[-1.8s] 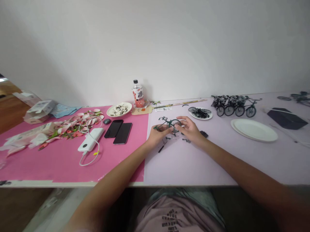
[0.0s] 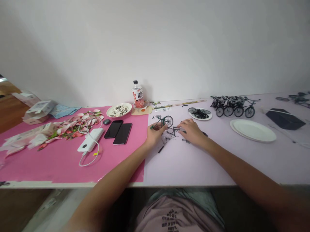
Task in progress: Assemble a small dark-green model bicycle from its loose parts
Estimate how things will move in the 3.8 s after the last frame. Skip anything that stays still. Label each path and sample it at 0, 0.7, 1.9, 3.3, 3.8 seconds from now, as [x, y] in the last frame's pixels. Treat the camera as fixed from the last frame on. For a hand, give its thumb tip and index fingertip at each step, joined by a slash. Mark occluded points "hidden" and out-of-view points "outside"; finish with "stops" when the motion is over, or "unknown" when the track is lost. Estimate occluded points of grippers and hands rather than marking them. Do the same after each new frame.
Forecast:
left hand: [170, 125]/[165, 128] [170, 126]/[166, 127] [173, 128]/[167, 129] stops
right hand: [178, 131]/[176, 129] [180, 127]/[180, 129] [174, 128]/[177, 129] stops

